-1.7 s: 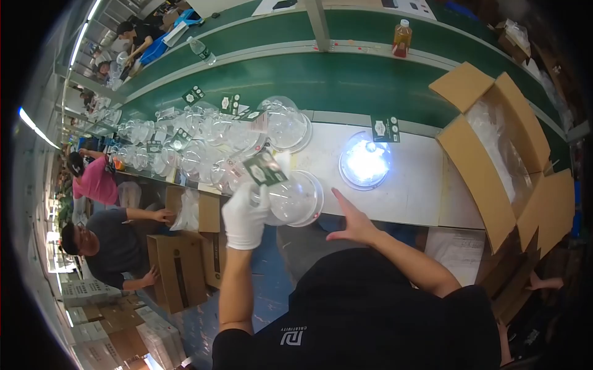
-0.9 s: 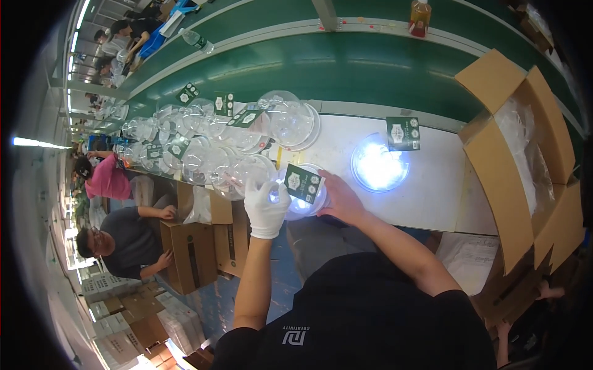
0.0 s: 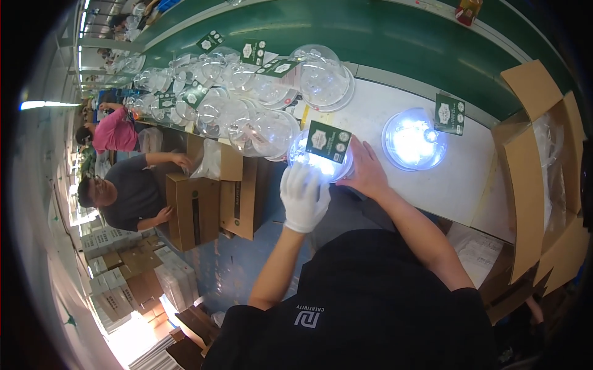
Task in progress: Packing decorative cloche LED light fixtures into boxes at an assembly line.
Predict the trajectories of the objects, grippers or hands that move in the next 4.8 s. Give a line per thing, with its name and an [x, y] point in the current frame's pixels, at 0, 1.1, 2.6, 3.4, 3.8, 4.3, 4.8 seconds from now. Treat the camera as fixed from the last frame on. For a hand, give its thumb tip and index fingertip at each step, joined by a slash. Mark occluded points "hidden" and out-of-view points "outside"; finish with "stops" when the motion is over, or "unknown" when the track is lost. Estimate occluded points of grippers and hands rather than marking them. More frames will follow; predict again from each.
left hand: [323, 182]/[320, 168] [288, 180]/[292, 177] [335, 172]/[341, 146] [340, 201]/[349, 192] [313, 156]/[290, 135] [315, 168]/[283, 143] [328, 159]/[306, 127]

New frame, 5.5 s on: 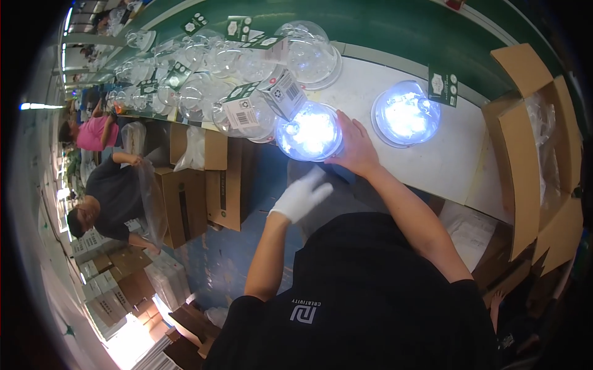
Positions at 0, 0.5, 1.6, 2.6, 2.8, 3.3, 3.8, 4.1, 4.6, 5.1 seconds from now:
clear LED cloche with green tag: [309, 132] [303, 134] [304, 131] [320, 112] [316, 110] [299, 116] [303, 115] [303, 111] [296, 113] [296, 113]
long open cardboard box: [182, 205] [182, 205] [182, 205] [182, 205] [182, 205] [182, 205] [182, 205] [182, 205] [182, 205] [206, 214]
left hand: [330, 193]/[323, 166] [333, 143]/[334, 122] [301, 123]/[280, 105] [315, 95]/[301, 82] [313, 87]/[301, 75] [313, 108]/[309, 95] [315, 120]/[319, 99] [314, 104]/[310, 87] [201, 195]/[198, 190] [244, 201]/[237, 201]
right hand: [329, 160]/[340, 114] [328, 154]/[335, 118] [325, 161]/[335, 114] [330, 146]/[345, 104] [328, 144]/[343, 102] [366, 182]/[369, 145] [393, 168]/[394, 154] [378, 163]/[377, 151] [346, 125]/[352, 87] [303, 125]/[300, 94]

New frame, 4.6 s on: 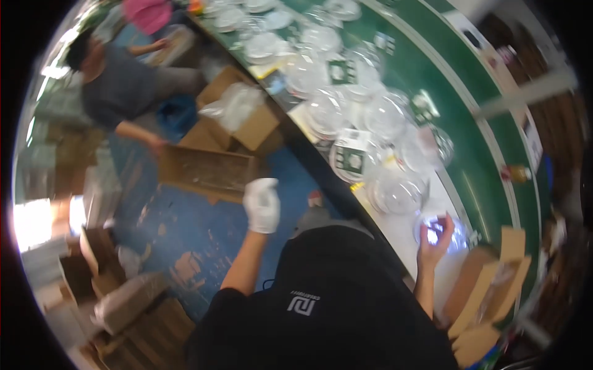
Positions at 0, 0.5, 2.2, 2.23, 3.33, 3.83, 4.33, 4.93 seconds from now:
clear LED cloche with green tag: [397, 190] [397, 190] outside outside [348, 323] [348, 295] [351, 299] [358, 293]
long open cardboard box: [208, 173] [206, 174] [334, 325] [334, 321] [347, 333] [345, 328] [345, 331] [340, 324]
left hand: [270, 186]/[273, 181] [256, 192]/[245, 185] outside outside [286, 298]/[301, 308] [291, 304]/[304, 314] [288, 311]/[300, 316] [345, 299]/[355, 293]
right hand: [423, 226]/[445, 212] [413, 214]/[429, 199] unknown

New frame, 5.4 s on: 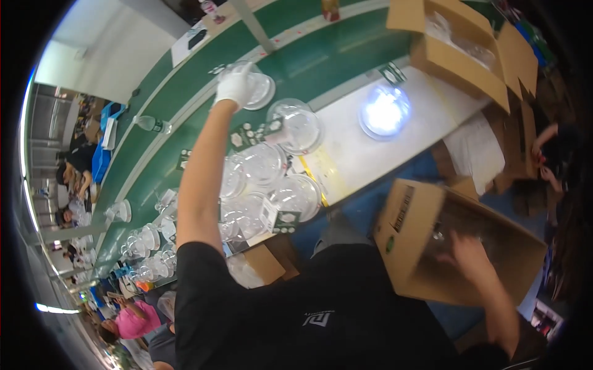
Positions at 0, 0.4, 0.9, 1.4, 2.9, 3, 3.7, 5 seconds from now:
long open cardboard box: [459, 242] [458, 241] [472, 240] [515, 267] stops
clear LED cloche with green tag: [252, 88] [255, 76] [270, 65] [402, 62] hidden hidden hidden [521, 230]
left hand: [252, 78]/[249, 62] [248, 62]/[241, 57] [252, 41]/[248, 40] outside unknown
right hand: [438, 262]/[448, 238] [442, 300]/[437, 288] [453, 298]/[451, 287] [468, 280]/[507, 213] [532, 245]/[521, 208] [524, 242]/[510, 209] [525, 249]/[517, 222] [514, 243]/[503, 219]

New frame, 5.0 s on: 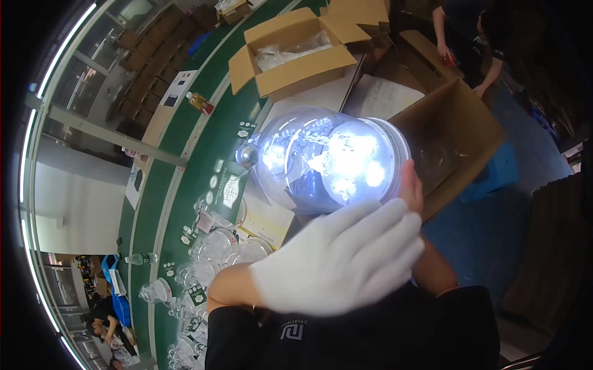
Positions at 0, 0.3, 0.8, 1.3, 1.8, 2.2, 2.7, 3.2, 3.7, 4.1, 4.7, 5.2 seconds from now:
clear LED cloche with green tag: [329, 159] [347, 157] [403, 136] [438, 150] [404, 183] [409, 188] [399, 176] [393, 175] [404, 180] [406, 180] [405, 184] [396, 183]
left hand: [396, 272]/[419, 238] [284, 153]/[275, 101] [378, 173]/[357, 82] [429, 162]/[415, 139] [406, 192]/[399, 182] [416, 202]/[411, 190] [404, 175]/[396, 168] [397, 174]/[389, 167] [410, 175]/[398, 172] [415, 184]/[411, 176] [413, 189]/[415, 181] [409, 189]/[411, 182]
right hand: [411, 159]/[386, 153] [430, 159]/[403, 146] [465, 138]/[438, 131] [476, 124]/[457, 133] [423, 182]/[415, 186] [421, 164]/[404, 158] [447, 188]/[441, 181] [435, 199]/[426, 196] [450, 185]/[439, 194] [447, 190]/[441, 198] [441, 194]/[435, 201] [440, 173]/[430, 168]

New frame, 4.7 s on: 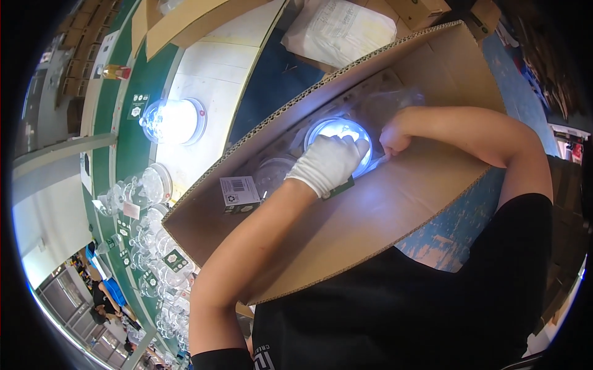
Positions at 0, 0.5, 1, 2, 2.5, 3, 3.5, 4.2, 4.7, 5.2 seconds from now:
clear LED cloche with green tag: [337, 148] [328, 142] [307, 171] [307, 171] [307, 171] [307, 171] [307, 171] [307, 171] hidden hidden
clear LED cloche with green tag: [116, 197] [116, 197] [116, 197] [114, 159] [56, 188] [116, 184] [240, 148] [360, 67] [297, 103] [230, 206]
left hand: [347, 157]/[350, 148] [344, 154]/[348, 142] [134, 223]/[168, 177] [98, 153]/[102, 154] [39, 176]/[48, 177] unknown
right hand: [396, 155]/[388, 161] [394, 134]/[381, 120] [399, 156]/[382, 141] [396, 164]/[400, 167] [281, 173]/[275, 112] [240, 253]/[216, 173] [394, 232]/[325, 166] [393, 189]/[338, 184] [356, 184]/[331, 150] [298, 216]/[267, 194]

